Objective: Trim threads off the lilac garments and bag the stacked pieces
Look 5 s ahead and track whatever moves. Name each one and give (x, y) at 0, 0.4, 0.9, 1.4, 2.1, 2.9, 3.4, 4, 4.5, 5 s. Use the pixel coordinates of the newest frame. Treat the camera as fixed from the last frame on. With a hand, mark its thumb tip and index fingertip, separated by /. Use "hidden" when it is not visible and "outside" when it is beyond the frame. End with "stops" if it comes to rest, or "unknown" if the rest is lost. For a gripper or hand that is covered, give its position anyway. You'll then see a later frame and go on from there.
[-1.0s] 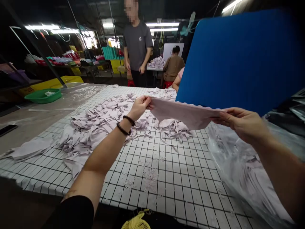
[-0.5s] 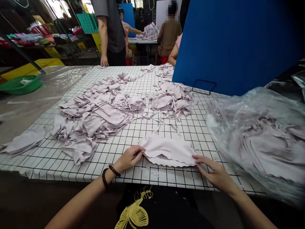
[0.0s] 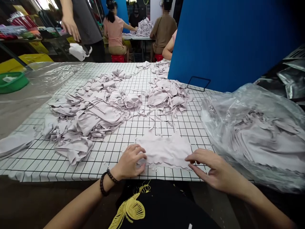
right hand: (192, 167)/(186, 164) (188, 166)/(186, 168) (179, 120)/(178, 121) (174, 112)/(173, 111) (176, 120)/(175, 120) (172, 139)/(176, 138) (172, 140)/(175, 139) (175, 143)/(175, 142) (152, 118)/(153, 118) (148, 109)/(149, 109)

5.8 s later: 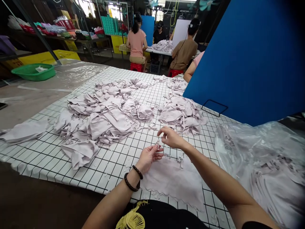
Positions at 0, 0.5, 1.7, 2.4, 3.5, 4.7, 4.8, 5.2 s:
lilac camisole with scalloped hem: (108, 122) (108, 122) (108, 122) (108, 122) (109, 123) (163, 131) (163, 131) (165, 128)
left hand: (158, 144)/(160, 147) (162, 150)/(163, 152) (160, 167)/(157, 161) (160, 165)/(157, 162) (114, 141)/(114, 134) (157, 138)/(155, 133) (160, 143)/(159, 137) (153, 130)/(151, 131)
right hand: (163, 139)/(159, 139) (158, 144)/(160, 149) (161, 159)/(163, 161) (159, 161)/(161, 160) (126, 133)/(124, 130) (177, 131)/(178, 129) (177, 130)/(178, 129) (184, 124)/(184, 122)

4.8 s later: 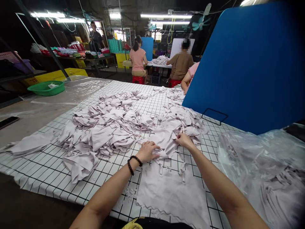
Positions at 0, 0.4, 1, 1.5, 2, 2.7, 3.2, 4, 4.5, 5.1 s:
lilac camisole with scalloped hem: (163, 141) (165, 139) (166, 137) (169, 136) (159, 131) (133, 141) (128, 143) (127, 147) (119, 146) (135, 133)
left hand: (159, 154)/(159, 148) (152, 142)/(150, 142) (177, 153)/(177, 147) (168, 151)/(163, 148) (149, 138)/(143, 139) (134, 129)/(123, 128) (116, 138)/(115, 133) (99, 136)/(102, 136) (98, 133)/(101, 133) (108, 130)/(107, 131)
right hand: (177, 141)/(178, 140) (184, 134)/(184, 132) (178, 131)/(174, 130) (184, 126)/(184, 125) (181, 114)/(177, 113) (161, 140)/(154, 139) (140, 158)/(135, 153) (143, 155)/(144, 154) (127, 156)/(130, 155) (162, 121)/(160, 118)

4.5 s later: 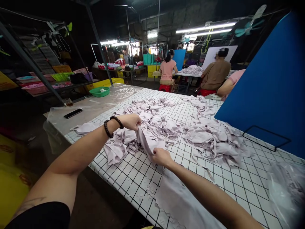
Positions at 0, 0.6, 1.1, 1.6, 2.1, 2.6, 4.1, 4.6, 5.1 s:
lilac camisole with scalloped hem: (148, 143) (165, 134) (172, 137) (171, 144) (175, 131) (219, 80) (203, 162) (246, 126) (256, 90)
left hand: (135, 128)/(137, 128) (144, 127)/(142, 128) (152, 130)/(148, 129) (151, 135)/(143, 137) (150, 122)/(146, 122) (162, 56)/(158, 56) (284, 97)/(254, 87) (198, 148)/(193, 145) (206, 79)/(201, 80)
right hand: (152, 155)/(154, 154) (192, 128)/(191, 125) (204, 130)/(199, 129) (204, 146)/(202, 148) (209, 130)/(213, 133) outside (256, 124)/(248, 113) (293, 72)/(280, 75) outside

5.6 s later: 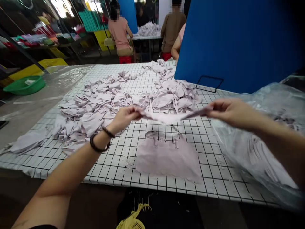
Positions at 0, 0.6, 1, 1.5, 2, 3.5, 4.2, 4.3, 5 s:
lilac camisole with scalloped hem: (169, 118) (169, 159) (168, 161) (167, 160) (163, 147) (171, 156) (170, 160) stops
left hand: (142, 113)/(143, 113) (138, 164)/(145, 162) (136, 172)/(144, 169) (188, 154)/(190, 152) (170, 133)/(183, 140) (182, 145)/(179, 146) (178, 151)/(176, 151) stops

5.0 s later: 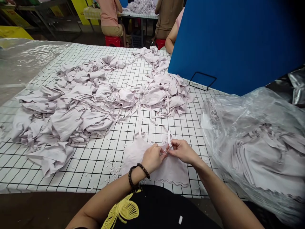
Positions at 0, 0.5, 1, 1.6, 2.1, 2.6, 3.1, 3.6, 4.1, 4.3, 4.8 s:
lilac camisole with scalloped hem: (159, 166) (159, 166) (158, 167) (158, 166) (158, 166) (158, 165) (158, 169) (153, 165) (153, 163) (147, 166) (145, 169)
left hand: (166, 155)/(164, 154) (167, 154)/(164, 155) (166, 154)/(164, 155) (167, 155)/(164, 155) (167, 155)/(164, 155) (167, 156)/(163, 151) (147, 154)/(148, 146) unknown
right hand: (168, 151)/(168, 151) (168, 152)/(168, 152) (170, 154)/(172, 154) (168, 151)/(169, 150) (168, 152)/(169, 152) (173, 144)/(171, 140) (200, 188)/(191, 181) (145, 119)/(145, 122) (136, 107)/(137, 107) (138, 128)/(137, 128) (139, 134)/(141, 140)

